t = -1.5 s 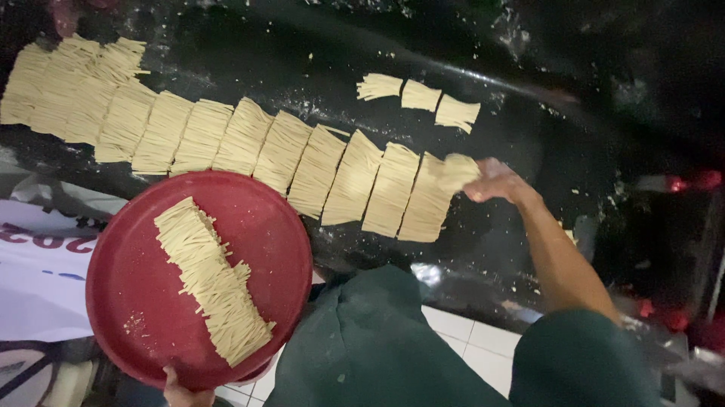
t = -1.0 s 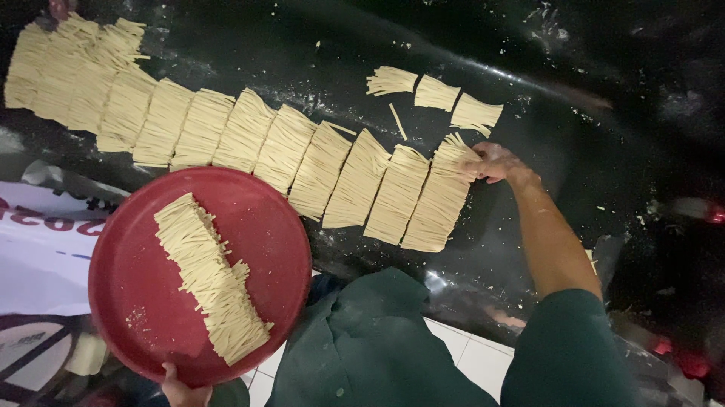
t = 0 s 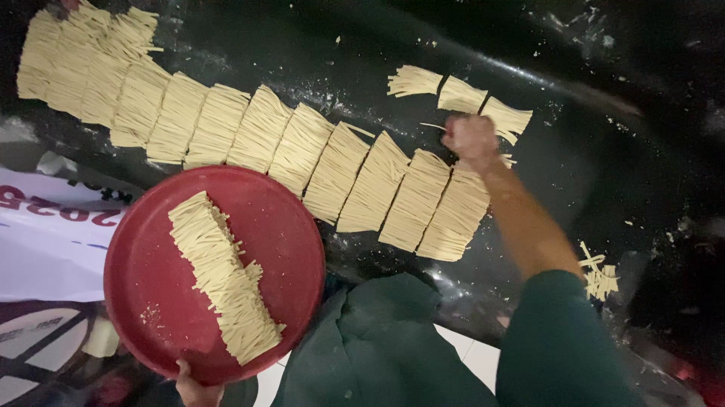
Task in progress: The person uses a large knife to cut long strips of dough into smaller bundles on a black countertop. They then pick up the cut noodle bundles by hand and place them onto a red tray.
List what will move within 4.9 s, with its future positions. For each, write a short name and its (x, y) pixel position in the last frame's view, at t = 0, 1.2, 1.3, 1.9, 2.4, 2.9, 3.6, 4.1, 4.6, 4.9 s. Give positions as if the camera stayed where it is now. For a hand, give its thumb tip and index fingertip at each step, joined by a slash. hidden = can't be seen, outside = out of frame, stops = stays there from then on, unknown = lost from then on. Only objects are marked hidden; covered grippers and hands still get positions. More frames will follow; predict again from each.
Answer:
cut noodle bundle: (507, 119) (458, 194) (457, 195) (454, 193) (451, 193) (465, 187) (495, 204) (304, 272) (290, 275) (287, 275)
right hand: (449, 134)/(456, 133) (454, 216)/(470, 175) (454, 218)/(467, 182) (452, 228)/(475, 189) (456, 220)/(468, 187) (465, 213)/(478, 185) (518, 209)/(508, 194) (315, 292)/(313, 282) (276, 292)/(284, 265) (275, 286)/(280, 260)

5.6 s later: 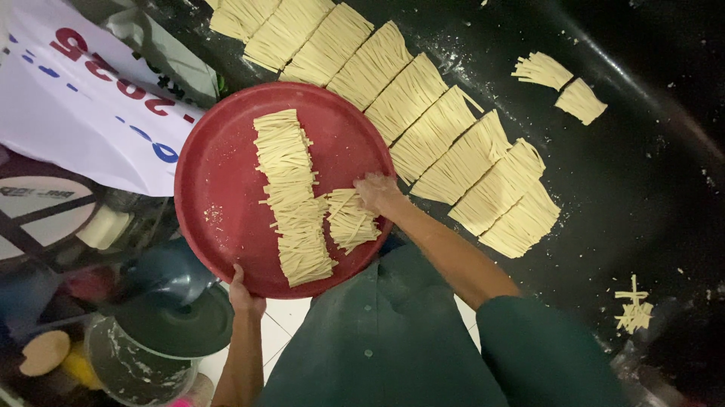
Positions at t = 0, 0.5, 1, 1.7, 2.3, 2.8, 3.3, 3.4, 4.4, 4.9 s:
left hand: (236, 255)/(242, 257) (237, 254)/(242, 257) (239, 255)/(242, 255) (239, 256)/(244, 256) (247, 263)/(245, 255) stops
right hand: (355, 204)/(362, 192) (362, 198)/(365, 195) (357, 223)/(363, 217) (425, 216)/(432, 201) (509, 253)/(563, 200) (515, 241)/(537, 222) (517, 238)/(539, 223) (517, 237)/(543, 227) (512, 248)/(526, 234) (512, 243)/(527, 229)

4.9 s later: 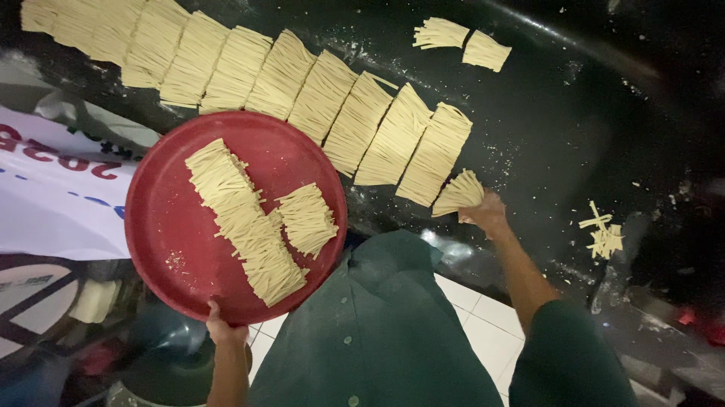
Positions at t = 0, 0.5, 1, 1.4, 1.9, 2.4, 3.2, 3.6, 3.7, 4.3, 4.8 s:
cut noodle bundle: (459, 193) (458, 191) (289, 187) (286, 184) (292, 178) (289, 181) (291, 178) stops
cut noodle bundle: (486, 51) (486, 51) (486, 51) (486, 51) (486, 51) (470, 55) (426, 160) (421, 169) (421, 168) (421, 169) (429, 163)
short cut noodle bundle: (419, 187) (419, 187) (419, 187) (419, 187) (419, 187) (419, 187) (412, 194) stops
left hand: (215, 298)/(214, 293) (207, 298)/(204, 292) (200, 292)/(211, 290) (202, 294)/(211, 293) (208, 296)/(208, 292) stops
right hand: (459, 207)/(471, 189) (471, 207)/(467, 202) (304, 202)/(287, 175) (292, 195)/(294, 172) (370, 104)/(373, 106) (449, 81)/(486, 39) (417, 180)/(432, 136) (415, 194)/(429, 154) (414, 193)/(429, 153) (422, 188)/(430, 157) (421, 186)/(441, 151)

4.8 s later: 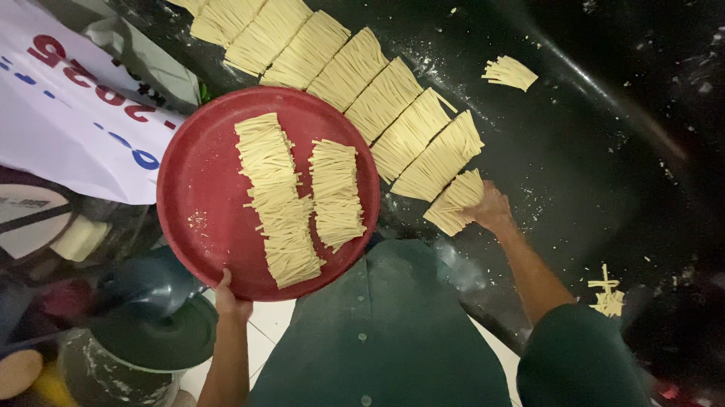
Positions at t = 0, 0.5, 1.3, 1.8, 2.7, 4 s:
cut noodle bundle: (334, 168) (334, 167) (334, 175) (332, 178) (331, 187) (331, 180)
cut noodle bundle: (464, 190) (477, 178) (315, 139) stops
right hand: (458, 211)/(483, 182) (472, 198)/(490, 179) (324, 159)/(310, 118) (315, 134)/(323, 117) (312, 143)/(315, 145) (440, 235)/(449, 217)

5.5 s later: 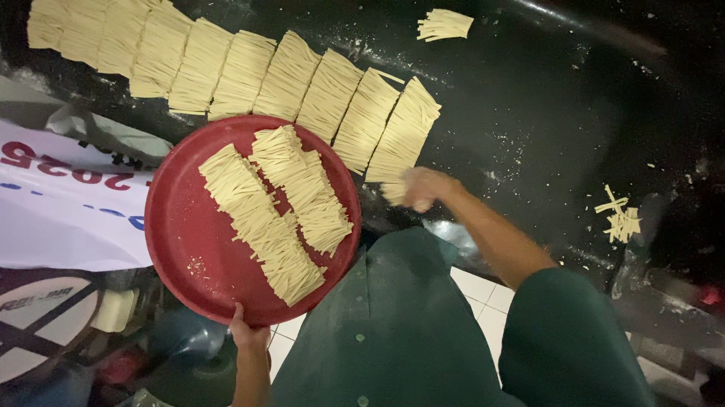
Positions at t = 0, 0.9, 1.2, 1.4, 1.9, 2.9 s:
round red tray: (253, 220) (252, 224) (251, 225) (250, 227) (240, 213) (546, 141)
cut noodle bundle: (326, 226) (323, 230) (323, 229) (323, 230) (332, 236) (562, 210)
cut noodle bundle: (307, 188) (304, 194) (304, 192) (305, 192) (324, 188) (604, 177)
cut noodle bundle: (279, 150) (277, 155) (276, 154) (276, 154) (305, 135) (643, 144)
short cut noodle bundle: (397, 191) (302, 176) (305, 174) (307, 175) hidden hidden
left hand: (242, 301)/(238, 293) (241, 303)/(237, 297) (240, 303)/(236, 296) (240, 303)/(232, 293) (208, 297)/(206, 288) (468, 130)/(457, 132)
right hand: (403, 207)/(397, 194) (320, 201)/(316, 182) (341, 186)/(350, 170) (333, 186)/(347, 176) (373, 197)/(375, 193) (604, 220)/(602, 211)

